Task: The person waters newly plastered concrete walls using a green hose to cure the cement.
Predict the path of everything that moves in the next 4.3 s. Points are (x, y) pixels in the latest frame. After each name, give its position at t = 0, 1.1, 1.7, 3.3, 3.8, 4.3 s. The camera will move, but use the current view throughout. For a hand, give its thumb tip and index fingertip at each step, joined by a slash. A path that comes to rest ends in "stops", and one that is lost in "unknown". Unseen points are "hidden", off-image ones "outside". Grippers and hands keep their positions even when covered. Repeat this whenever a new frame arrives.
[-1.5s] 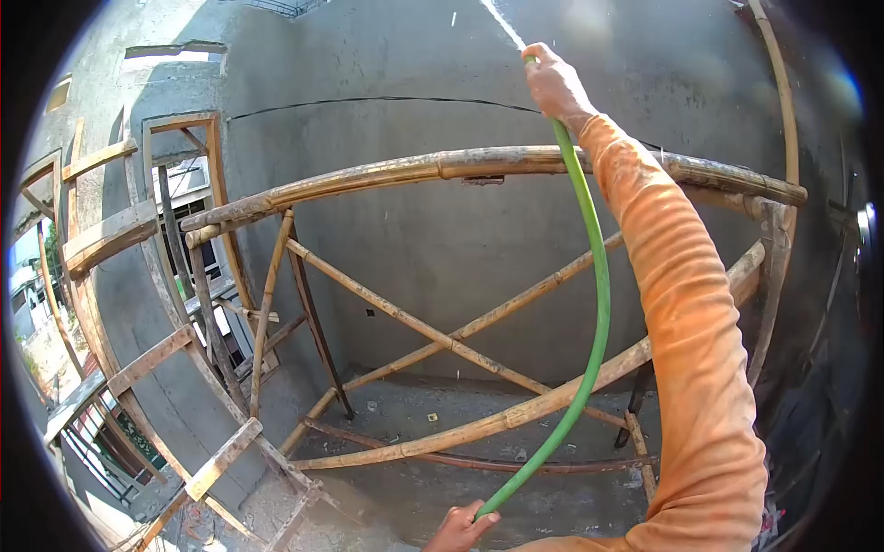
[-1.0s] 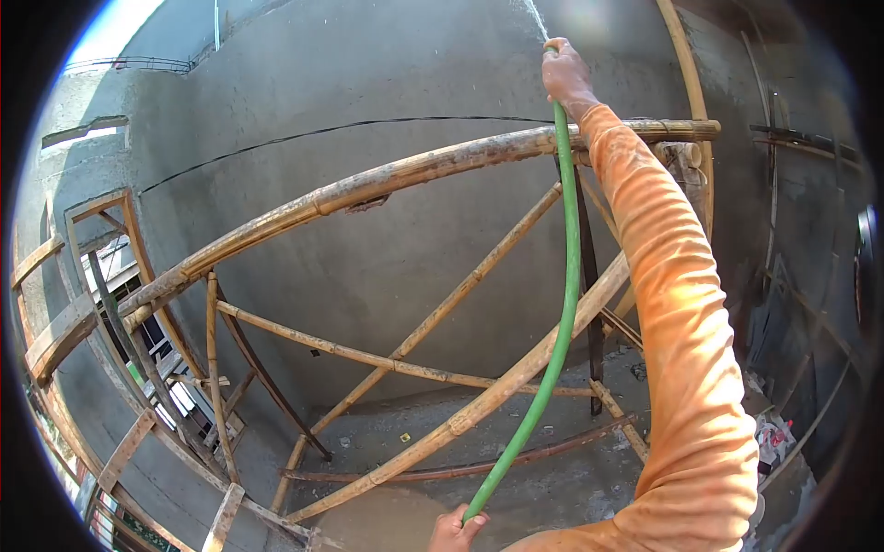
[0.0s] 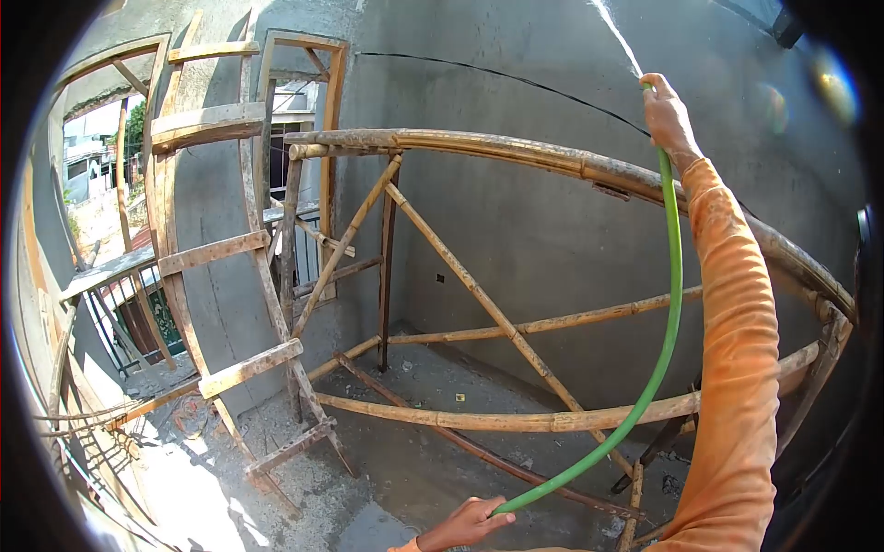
green garden hose: (663, 362) (663, 366) (676, 383) hidden (784, 450) (817, 418)
left hand: (511, 515)/(498, 513) (504, 522)/(486, 525) (528, 540)/(517, 543) unknown
right hand: (648, 91)/(642, 82) (647, 104)/(640, 97) (648, 119)/(639, 108) unknown

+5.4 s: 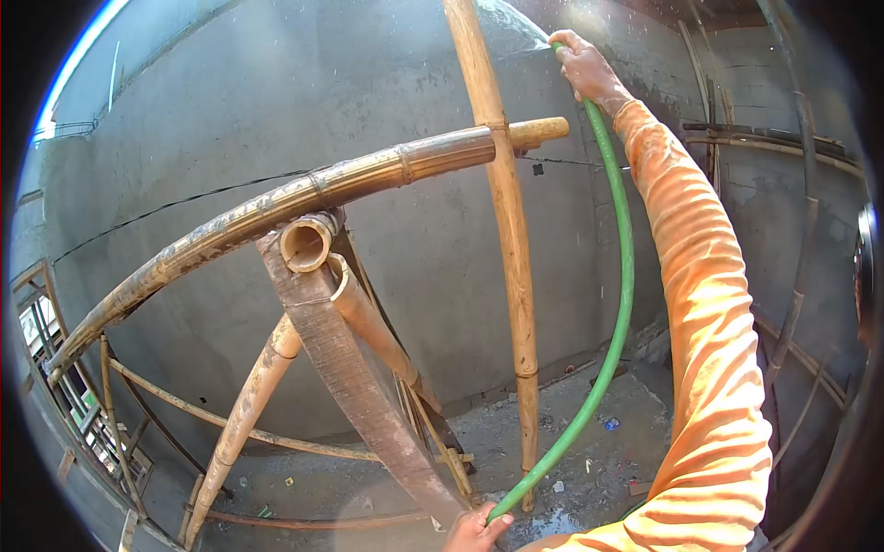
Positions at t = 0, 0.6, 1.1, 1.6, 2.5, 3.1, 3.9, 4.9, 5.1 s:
green garden hose: (623, 320) (680, 270) (697, 270) (690, 272) (698, 278) (694, 301) (685, 341) (683, 366) (680, 386)
left hand: (505, 515)/(500, 518) (587, 475)/(583, 481) (610, 462)/(602, 468) (604, 457)/(597, 467) (605, 464)/(596, 468) (597, 467)/(585, 475) (590, 483)/(578, 490) (569, 499)/(561, 504) (553, 507)/(545, 512)
right hand: (561, 51)/(552, 44) (612, 59)/(602, 52) (625, 61)/(614, 53) (639, 73)/(631, 65) (652, 92)/(646, 87) (648, 117)/(641, 114) (656, 179)/(650, 177) (699, 239)/(695, 231) (707, 271)/(704, 264)

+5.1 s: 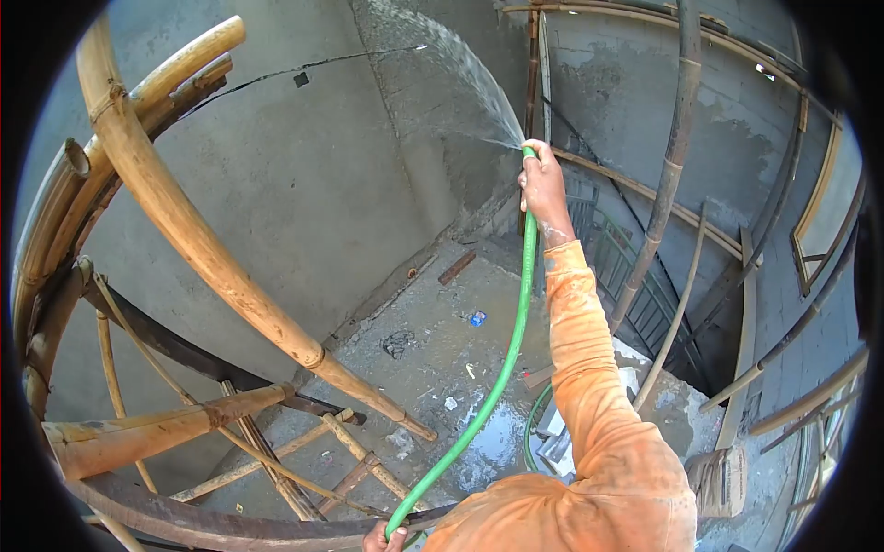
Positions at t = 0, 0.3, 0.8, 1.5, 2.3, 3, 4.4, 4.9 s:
green garden hose: (511, 359) (506, 374) (495, 395) (496, 422) (497, 401) (507, 396) (528, 420) (526, 379)
left hand: (404, 527)/(402, 529) (403, 525)/(398, 526) (404, 541)/(400, 541) outside (422, 546)/(415, 546) (412, 534)/(408, 534) (415, 538)/(410, 535) (422, 533)/(419, 530)
right hand: (528, 161)/(522, 149) (554, 191)/(547, 179) (505, 228)/(496, 218) (453, 275)/(441, 269) (502, 236)/(495, 227) (549, 208)/(545, 199) (524, 248)/(519, 244) (557, 190)/(550, 180)

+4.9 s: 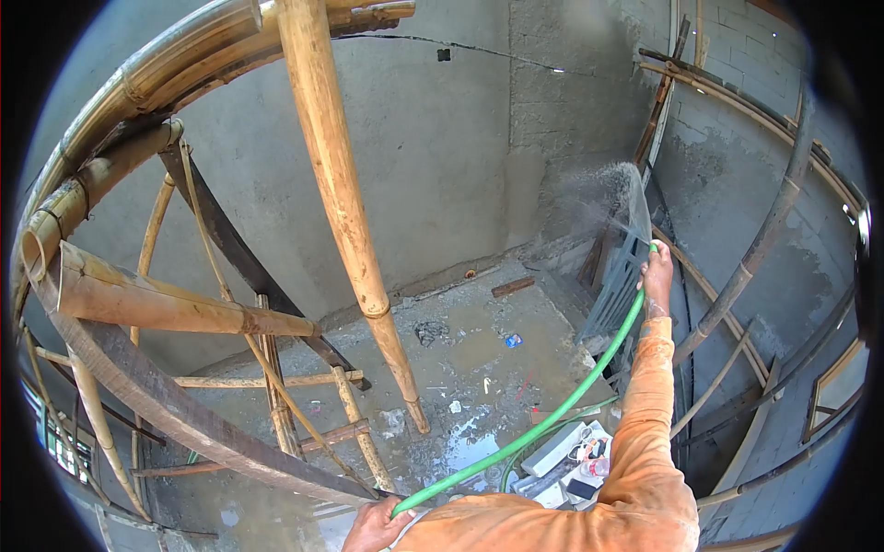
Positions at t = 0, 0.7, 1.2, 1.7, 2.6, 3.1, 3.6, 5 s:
green garden hose: (569, 404) (559, 344) (541, 318) (527, 301) (258, 435) hidden hidden hidden
left hand: (404, 511)/(400, 508) (403, 502)/(397, 503) (395, 503)/(392, 509) (387, 507)/(383, 511) outside outside unknown
right hand: (651, 252)/(648, 242) (602, 85)/(589, 67) outside outside unknown

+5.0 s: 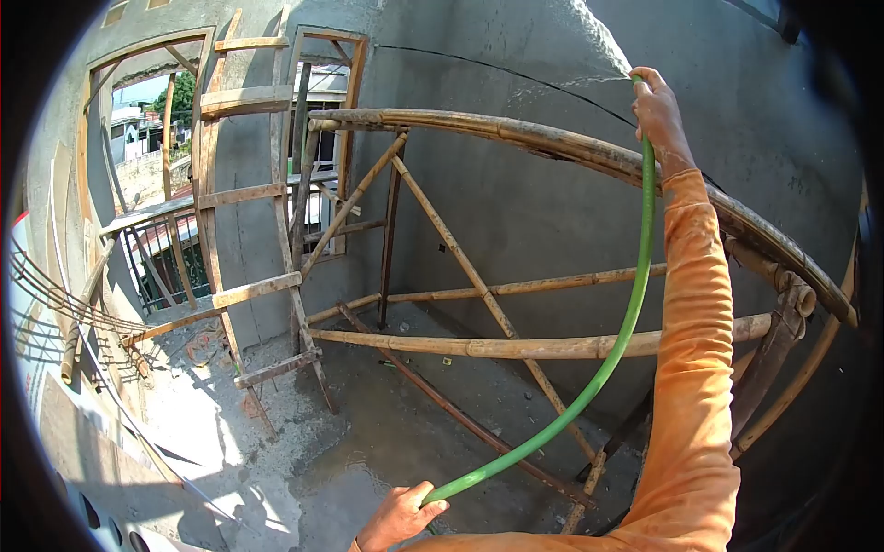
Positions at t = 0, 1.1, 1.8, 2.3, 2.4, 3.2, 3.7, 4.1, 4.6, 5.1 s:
green garden hose: (619, 349) (542, 288) (388, 256) (436, 266) (475, 275) (620, 397) (473, 277) (433, 252) (562, 315) (648, 405)
left hand: (448, 501)/(435, 499) (388, 389)/(382, 388) (307, 400)/(308, 404) (327, 404)/(323, 404) (340, 407)/(335, 406) (417, 440)/(412, 441) (359, 420)/(353, 424) (338, 411)/(336, 413) (385, 425)/(379, 423) (446, 444)/(444, 441)
right hand: (638, 84)/(629, 74) (695, 108)/(694, 100) (476, 52)/(479, 48) (520, 48)/(524, 44) (582, 56)/(584, 52) (789, 169)/(785, 156) (545, 58)/(544, 54) (456, 50)/(459, 48) (648, 76)/(649, 75) (824, 171)/(823, 166)

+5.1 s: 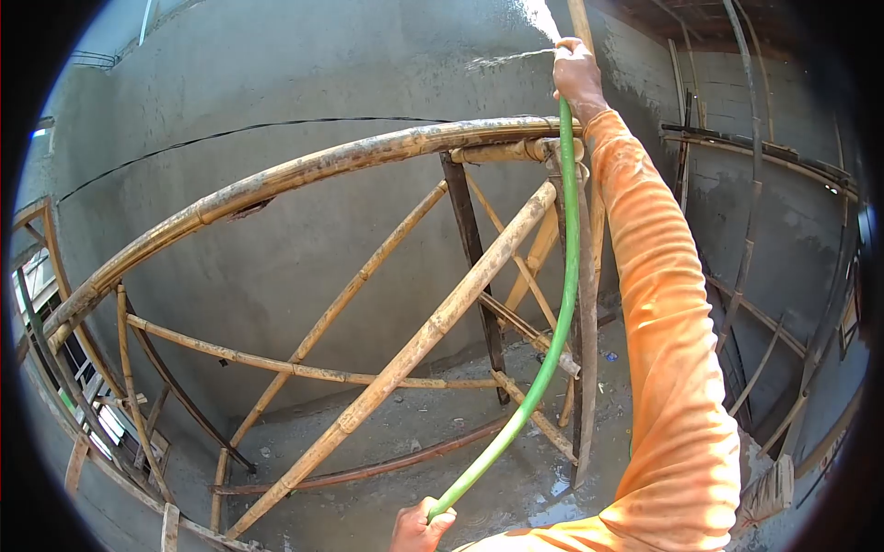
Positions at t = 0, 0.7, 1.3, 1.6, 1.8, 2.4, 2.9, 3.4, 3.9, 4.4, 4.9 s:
green garden hose: (559, 338) (547, 350) (443, 391) (328, 428) (293, 438) (401, 411) (476, 425) (397, 423) (226, 419) (179, 437) (286, 504)
left hand: (453, 511)/(447, 511) (447, 523)/(440, 523) outside outside outside outside outside outside outside outside outside
right hand: (560, 52)/(555, 47) (557, 56)/(555, 49) (400, 48)/(398, 44) (243, 87)/(244, 78) (191, 119)/(193, 108) (351, 78)/(352, 65) (485, 64)/(481, 58) (363, 63)/(364, 58) (142, 143)/(147, 136) (84, 193)/(87, 184) (139, 164)/(147, 150)

